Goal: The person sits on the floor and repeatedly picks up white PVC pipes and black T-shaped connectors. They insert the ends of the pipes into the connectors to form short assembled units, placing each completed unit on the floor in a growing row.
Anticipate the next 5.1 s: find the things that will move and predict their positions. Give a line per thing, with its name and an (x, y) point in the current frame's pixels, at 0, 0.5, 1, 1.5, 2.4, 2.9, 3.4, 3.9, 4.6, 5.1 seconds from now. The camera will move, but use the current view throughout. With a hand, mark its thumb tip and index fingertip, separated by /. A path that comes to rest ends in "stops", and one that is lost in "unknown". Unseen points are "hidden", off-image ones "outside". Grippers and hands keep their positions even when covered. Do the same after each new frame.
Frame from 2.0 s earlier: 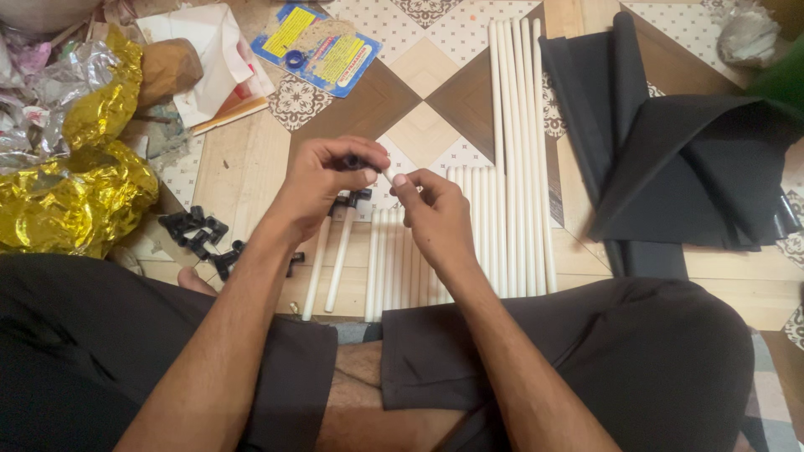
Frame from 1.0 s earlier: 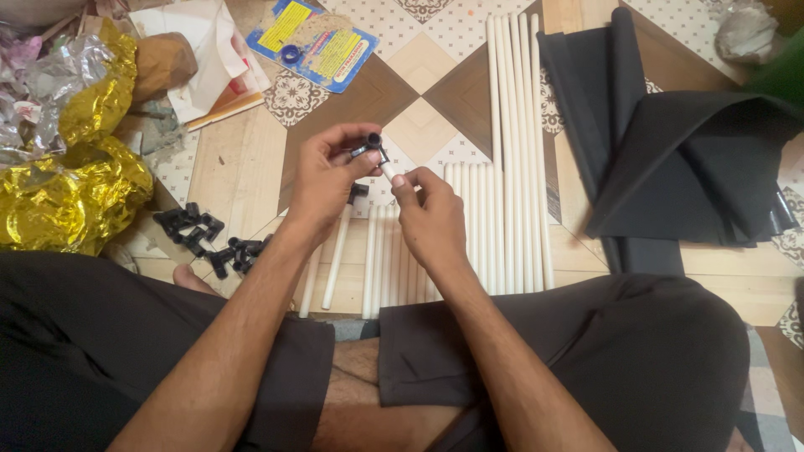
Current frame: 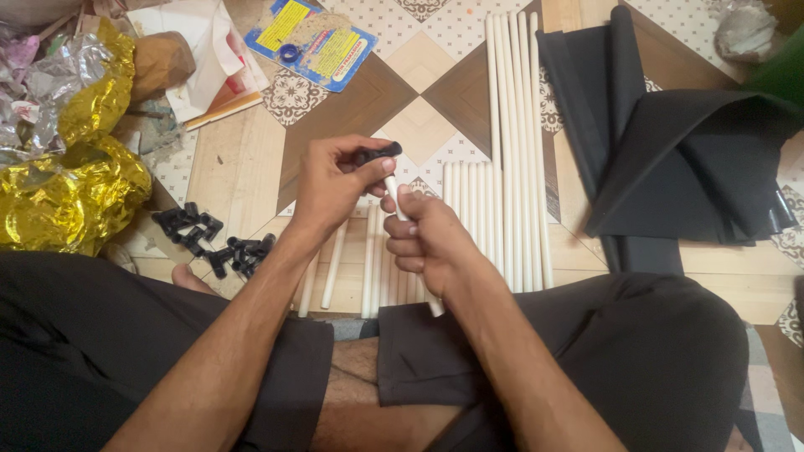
short white PVC pipe: (411, 245) (349, 247) (343, 261) stops
black T-shaped connector: (379, 154) (353, 169) (355, 190) stops
short white PVC pipe: (369, 261) (369, 261) (369, 261) (369, 261) (369, 261) (369, 261) (369, 261) (359, 252) (395, 209) (401, 203)
black T-shaped connector: hidden hidden hidden (288, 258) (295, 255) (303, 192) (314, 190) (319, 161) (358, 139) (365, 133)
left hand: (389, 161)/(391, 147) (362, 180)/(358, 162) (358, 205)/(357, 177) (282, 233)/(276, 216) (289, 254)/(293, 242) (294, 185)/(293, 187) (307, 181)/(302, 181) (310, 151)/(317, 148) (357, 144)/(355, 130) (370, 141)/(362, 123)
right hand: (403, 188)/(394, 210) (440, 167)/(420, 184) (435, 169)/(415, 185) (436, 170)/(418, 184) (438, 170)/(419, 184) (376, 225)/(381, 199) (370, 225)/(378, 203) (348, 215)/(363, 199) (377, 185)/(374, 168) (387, 181)/(390, 179)

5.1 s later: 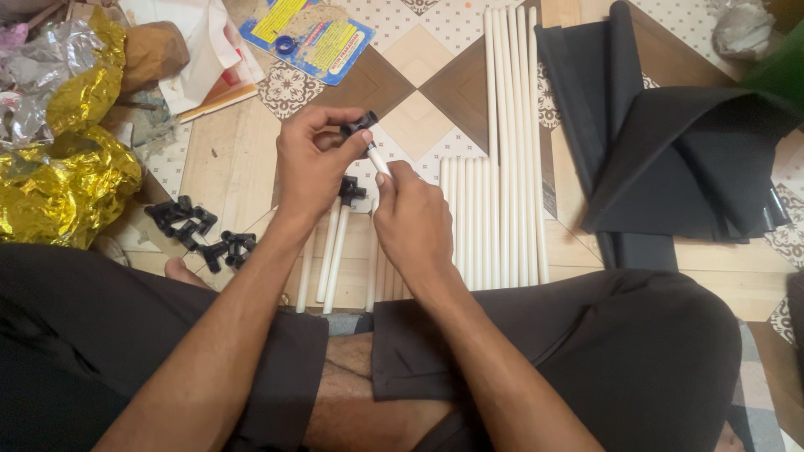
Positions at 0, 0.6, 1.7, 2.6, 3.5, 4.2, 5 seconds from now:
short white PVC pipe: (397, 198) (397, 195) (347, 250) (357, 254) (344, 253) stops
black T-shaped connector: (361, 127) (360, 122) (367, 172) (360, 180) stops
black T-shaped connector: hidden hidden hidden hidden hidden (258, 244) (305, 176)
left hand: (366, 135)/(358, 117) (367, 130)/(359, 112) (371, 189)/(371, 168) (363, 193)/(360, 175) (261, 250)/(247, 235) (273, 238)/(258, 238) (307, 158)/(303, 160)
right hand: (383, 176)/(386, 174) (382, 171)/(383, 167) (413, 162)/(400, 180) (407, 169)/(399, 185) (373, 226)/(397, 230) (376, 242)/(380, 239) (367, 252)/(375, 250)

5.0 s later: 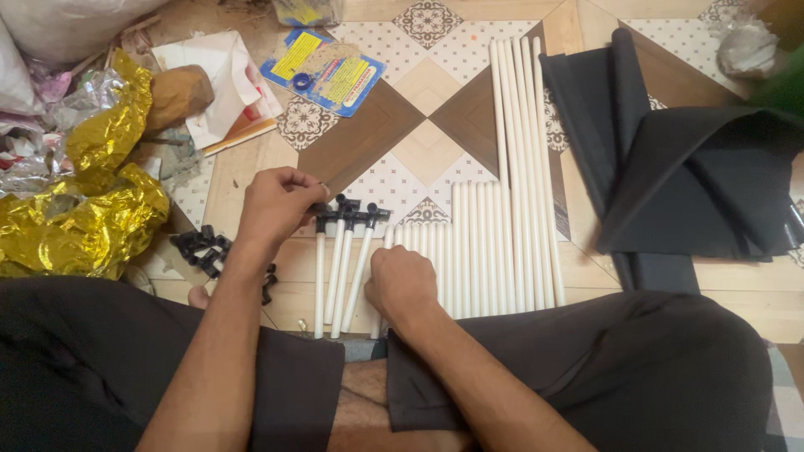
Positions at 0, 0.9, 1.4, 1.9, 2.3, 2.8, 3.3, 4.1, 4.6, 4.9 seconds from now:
short white PVC pipe: (381, 282) (373, 206) (378, 202) (380, 201) (383, 205) (377, 217) (371, 217) (377, 228) (382, 300) (373, 304)
black T-shaped connector: (319, 207) (324, 151) (318, 158) (321, 154) (334, 155) (323, 158) (340, 150) (354, 161) (385, 230) (380, 237)
left hand: (321, 190)/(317, 192) (315, 157)/(319, 134) (307, 158)/(321, 141) (327, 162)/(336, 142) (335, 165)/(337, 142) (346, 157)/(339, 168) (332, 144)/(353, 139) (345, 165)/(355, 147) (367, 236)/(365, 203) (349, 221)/(355, 195)
right hand: (378, 278)/(386, 276) (383, 224)/(383, 216) (383, 211)/(387, 213) (385, 206)/(388, 211) (385, 210)/(391, 211) (380, 213)/(378, 223) (372, 213)/(370, 235) (381, 221)/(366, 239) (374, 280)/(389, 292) (365, 292)/(383, 298)

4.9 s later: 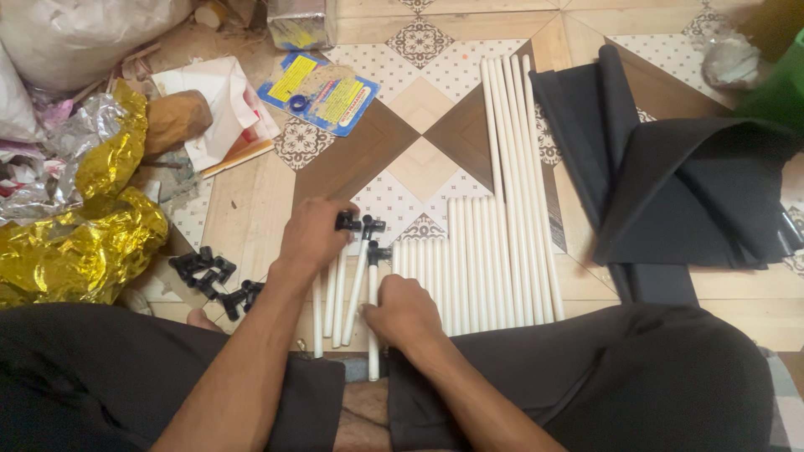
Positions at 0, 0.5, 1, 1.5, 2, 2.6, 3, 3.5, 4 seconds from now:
white pipe with black connector: (317, 308) (317, 308) (317, 308) (317, 308) (317, 308) (313, 252) (319, 246) (318, 249) (313, 241)
white pipe with black connector: (330, 284) (330, 269) (330, 271) (331, 262) (328, 260) (328, 260) (328, 260) (325, 256) (321, 250)
short white PVC pipe: (340, 291) (339, 279) (339, 285) (338, 272) (335, 277) (335, 277) (335, 277) (331, 273) (329, 267)
black T-shaped connector: (345, 222) (337, 210) (343, 217) (342, 208) (346, 212) (346, 212) (346, 212) (342, 209) (336, 203)
short white PVC pipe: (356, 291) (356, 291) (352, 277) (347, 273) (345, 290) (345, 290) (345, 290) (338, 286) (337, 279)
black T-shaped connector: (371, 226) (371, 226) (365, 216) (359, 221) (355, 224) (355, 224) (355, 224) (351, 221) (345, 214)
short white PVC pipe: (373, 320) (365, 300) (362, 299) (354, 296) (353, 302) (353, 301) (354, 300) (344, 297) (344, 289)
black T-shaped connector: (378, 254) (371, 235) (374, 234) (370, 233) (365, 235) (365, 234) (365, 234) (360, 233) (354, 224)
left hand: (348, 238)/(354, 213) (344, 222)/(340, 203) (326, 222)/(339, 201) (340, 220)/(344, 197) (320, 217)/(321, 188) (311, 199)/(312, 188) (324, 197)/(326, 179) (319, 234)/(316, 213) (316, 232)/(310, 208)
right hand: (364, 309)/(383, 313) (358, 286)/(379, 276) (346, 285)/(356, 250) (346, 297)/(351, 270) (346, 290)/(361, 255) (347, 287)/(365, 264) (358, 280)/(370, 259) (352, 275)/(360, 252) (354, 268)/(359, 232)

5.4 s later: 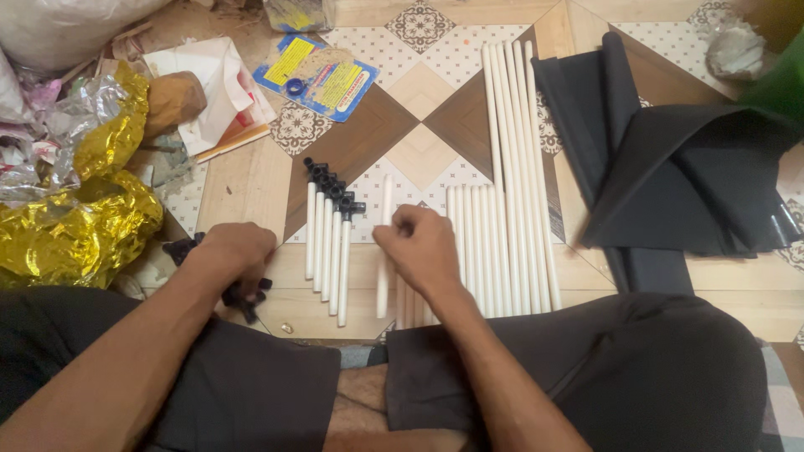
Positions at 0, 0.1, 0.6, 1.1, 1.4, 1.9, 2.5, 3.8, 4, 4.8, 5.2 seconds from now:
short white PVC pipe: (384, 247) (394, 242) (426, 223) (416, 239) (405, 234) (407, 227) (412, 227) (388, 236) stops
black T-shaped connector: hidden hidden (276, 171) (324, 162) (330, 158) (362, 169) (367, 173) (356, 178) (353, 178) (341, 184) (343, 181)
left hand: (242, 296)/(253, 271) (248, 287)/(257, 264) (284, 186)/(287, 170) (326, 166)/(329, 147) (328, 158)/(337, 147) (355, 176)/(356, 164) (355, 165)/(358, 160) (342, 161)/(361, 166) (344, 163)/(359, 160) (354, 167)/(341, 174) (354, 168)/(342, 170)
right hand: (382, 229)/(394, 240) (394, 223)/(400, 237) (432, 205)/(422, 198) (411, 232)/(404, 230) (399, 229)/(399, 220) (401, 223)/(405, 215) (404, 223)/(409, 212) (380, 230)/(372, 226) (380, 233)/(380, 227) (383, 226)/(382, 220) (384, 228)/(388, 220)

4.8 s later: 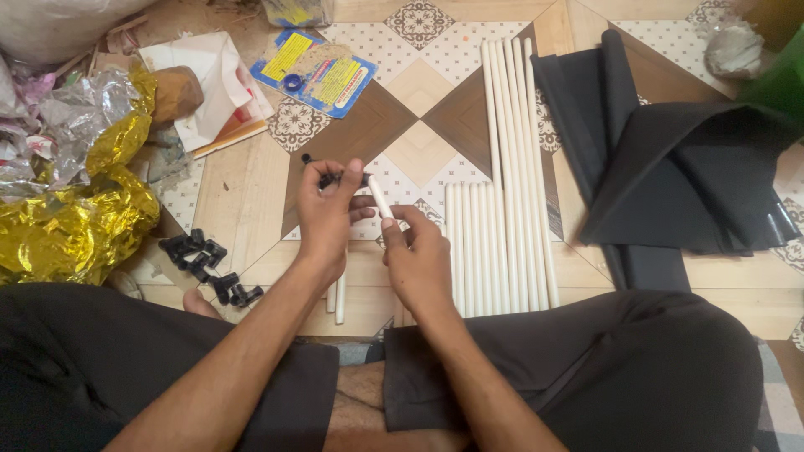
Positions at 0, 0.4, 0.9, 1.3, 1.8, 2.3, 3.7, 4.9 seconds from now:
short white PVC pipe: (393, 227) (394, 233) (396, 235) (392, 253) (397, 234) (388, 251) (355, 283) (347, 275)
black T-shaped connector: (342, 180) (343, 176) (346, 176) (361, 183) (367, 167) (370, 180) (358, 215) (351, 206)
left hand: (355, 163)/(342, 169) (355, 163)/(343, 165) (362, 166)/(355, 170) (362, 166)/(361, 172) (361, 163)/(363, 162) (364, 173)/(366, 170) (293, 152)/(296, 153) (236, 251)/(225, 235)
right hand: (384, 222)/(383, 216) (385, 224)/(389, 216) (389, 228)/(389, 222) (391, 229)/(367, 233) (390, 216)/(378, 222) (380, 231)/(362, 239) (358, 265)/(369, 257) (369, 243)/(385, 241)

